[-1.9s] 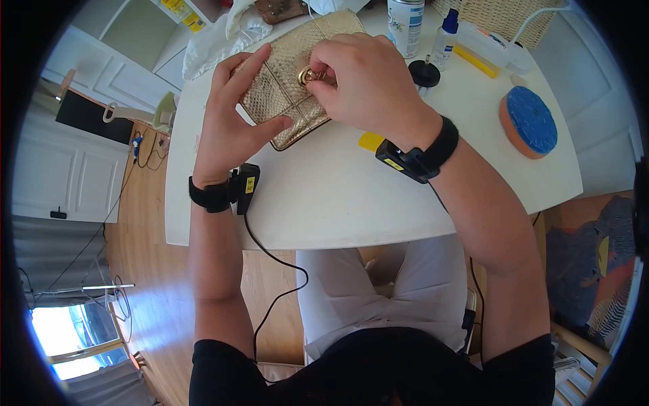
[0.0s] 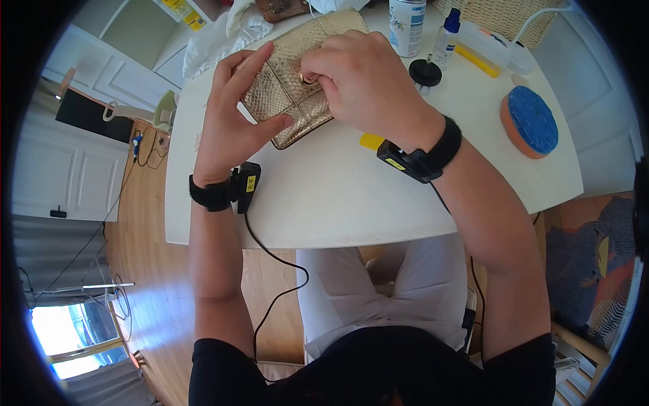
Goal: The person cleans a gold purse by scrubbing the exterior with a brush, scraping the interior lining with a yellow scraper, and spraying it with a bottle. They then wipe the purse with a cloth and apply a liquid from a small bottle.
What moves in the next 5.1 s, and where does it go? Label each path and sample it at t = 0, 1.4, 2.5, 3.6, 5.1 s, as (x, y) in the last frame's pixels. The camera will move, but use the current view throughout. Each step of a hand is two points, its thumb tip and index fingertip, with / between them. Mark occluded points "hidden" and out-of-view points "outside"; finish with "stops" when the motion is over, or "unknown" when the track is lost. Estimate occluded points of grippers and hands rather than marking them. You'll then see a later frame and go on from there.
right hand: (322, 78)/(314, 76) (321, 79)/(326, 74) (312, 77)/(327, 76) (316, 80)/(332, 76) (315, 76)/(326, 75)

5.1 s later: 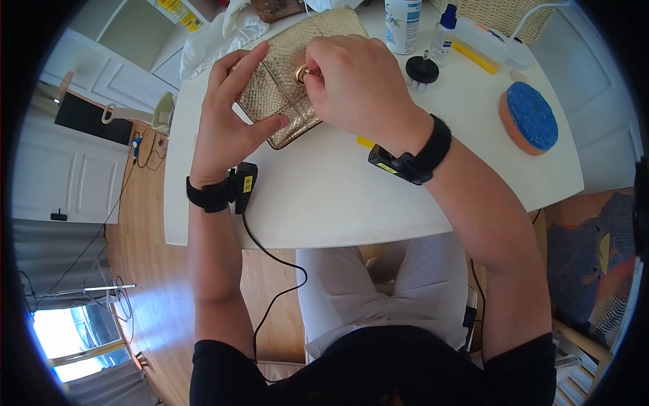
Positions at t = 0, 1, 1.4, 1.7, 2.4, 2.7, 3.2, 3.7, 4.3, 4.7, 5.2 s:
right hand: (310, 75)/(321, 73) (312, 76)/(321, 68) (312, 75)/(328, 76) (312, 77)/(315, 72) (319, 76)/(309, 68) (319, 74)/(308, 66) (323, 72)/(311, 72) (317, 71)/(310, 68) (315, 71)/(314, 69) (312, 70)/(324, 71) (315, 74)/(326, 72)

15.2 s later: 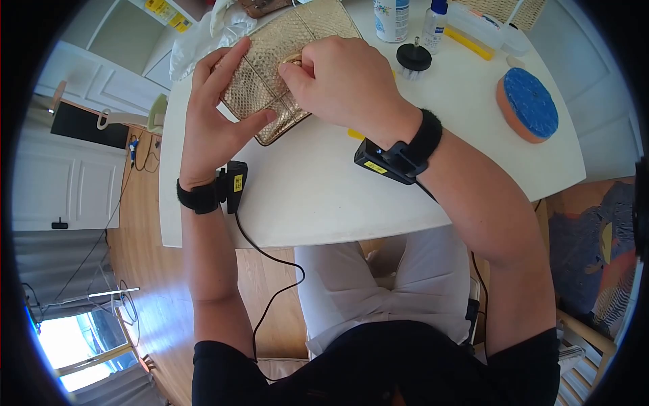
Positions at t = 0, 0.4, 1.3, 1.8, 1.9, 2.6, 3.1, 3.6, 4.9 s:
right hand: (288, 68)/(316, 79) (295, 71)/(315, 79) (299, 64)/(312, 79) (298, 68)/(299, 62) (301, 70)/(298, 61) (299, 68)/(310, 64) (302, 73)/(310, 69) (297, 66)/(310, 65) (306, 61)/(305, 60)

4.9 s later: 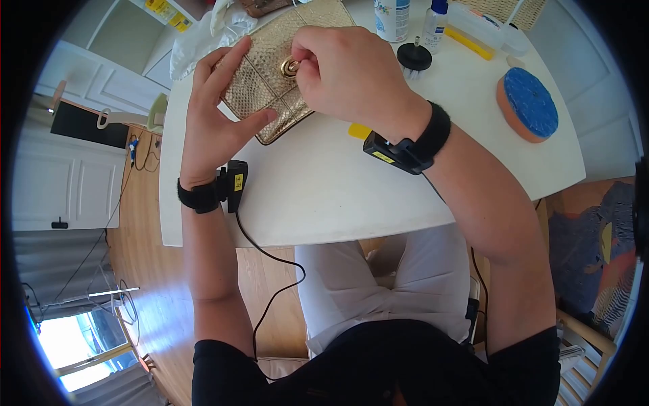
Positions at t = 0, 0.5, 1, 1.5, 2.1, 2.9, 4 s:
right hand: (306, 61)/(306, 60) (294, 66)/(318, 72) (295, 67)/(317, 73) (297, 69)/(318, 73) (294, 68)/(301, 65) (308, 69)/(299, 65) (299, 62)/(299, 53)

